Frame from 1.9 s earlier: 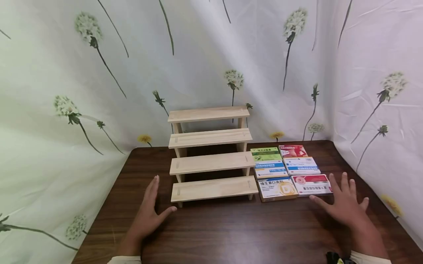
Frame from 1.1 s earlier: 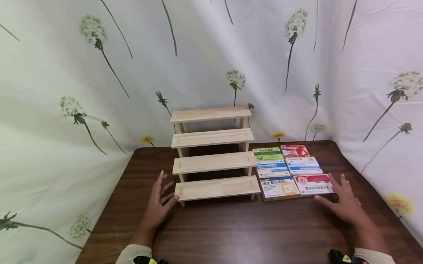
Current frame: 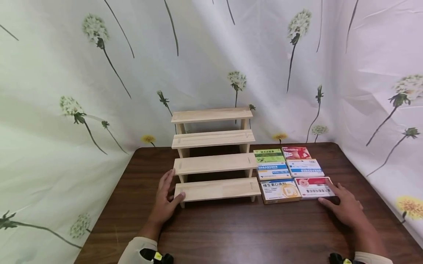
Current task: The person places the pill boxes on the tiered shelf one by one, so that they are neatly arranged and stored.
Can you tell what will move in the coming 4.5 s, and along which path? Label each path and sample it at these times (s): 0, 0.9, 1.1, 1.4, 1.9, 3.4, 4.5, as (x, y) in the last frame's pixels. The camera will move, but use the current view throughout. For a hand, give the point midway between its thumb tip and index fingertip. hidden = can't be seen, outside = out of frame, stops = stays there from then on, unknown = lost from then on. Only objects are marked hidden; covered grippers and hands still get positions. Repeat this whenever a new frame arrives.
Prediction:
white pill box with red stripe: (315, 188) (316, 188) (316, 188) (317, 190) (326, 192) (323, 166) (305, 140)
right hand: (315, 186) (315, 190) (316, 190) (318, 192) (330, 193) (326, 169) (306, 141)

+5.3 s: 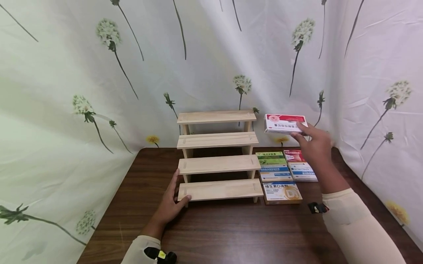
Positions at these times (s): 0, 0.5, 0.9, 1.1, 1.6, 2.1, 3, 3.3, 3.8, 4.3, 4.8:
white pill box with red stripe: (286, 124) (269, 117) (257, 114) (249, 114) (230, 110) (216, 111) (202, 113) stops
right hand: (287, 126) (269, 119) (257, 116) (248, 116) (229, 112) (214, 113) (199, 113) (199, 113) (200, 115) (200, 115) (204, 111)

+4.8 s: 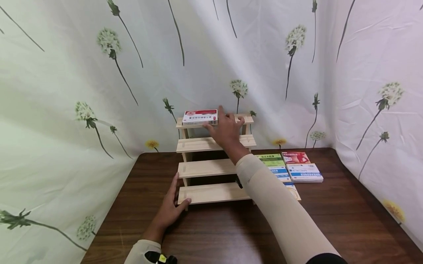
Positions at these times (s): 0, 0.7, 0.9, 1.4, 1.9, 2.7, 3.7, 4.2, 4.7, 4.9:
right hand: (202, 115) (211, 119) (215, 125) (225, 133) (236, 141) (268, 146) (285, 156) (293, 159) (299, 165) (298, 166)

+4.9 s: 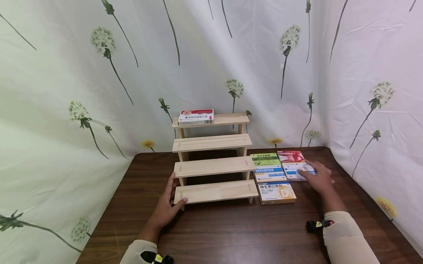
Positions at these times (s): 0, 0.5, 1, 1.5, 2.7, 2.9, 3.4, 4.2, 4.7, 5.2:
white pill box with blue stripe: (299, 171) (300, 171) (300, 172) (301, 171) (304, 170) (304, 169) (303, 159) (291, 136) (279, 125) (266, 118)
right hand: (294, 165) (294, 171) (296, 172) (296, 173) (301, 171) (301, 169) (300, 160) (287, 138) (276, 127) (262, 119)

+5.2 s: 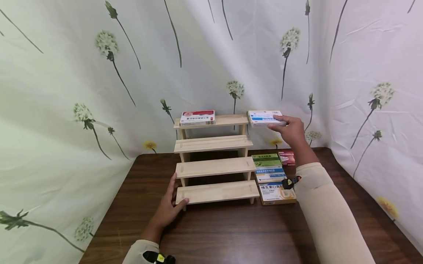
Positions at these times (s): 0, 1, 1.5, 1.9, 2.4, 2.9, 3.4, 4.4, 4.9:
white pill box with blue stripe: (266, 118) (241, 117) (236, 117) stops
right hand: (263, 120) (238, 118) (232, 118) (231, 119) (231, 118) (238, 119) (253, 123) (275, 142) (283, 150)

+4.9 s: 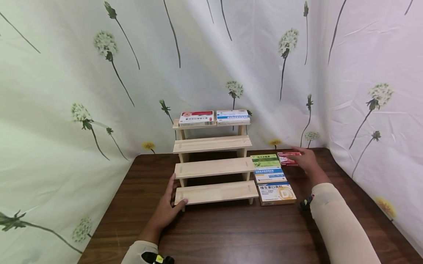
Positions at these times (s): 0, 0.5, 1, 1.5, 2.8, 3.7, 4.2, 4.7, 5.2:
small red pill box: (289, 158) (289, 158) (290, 158) (291, 159) (293, 159) (295, 156) (295, 152) (289, 147) (279, 142)
right hand: (282, 151) (286, 154) (287, 158) (288, 159) (291, 160) (294, 158) (293, 154) (287, 149) (279, 144)

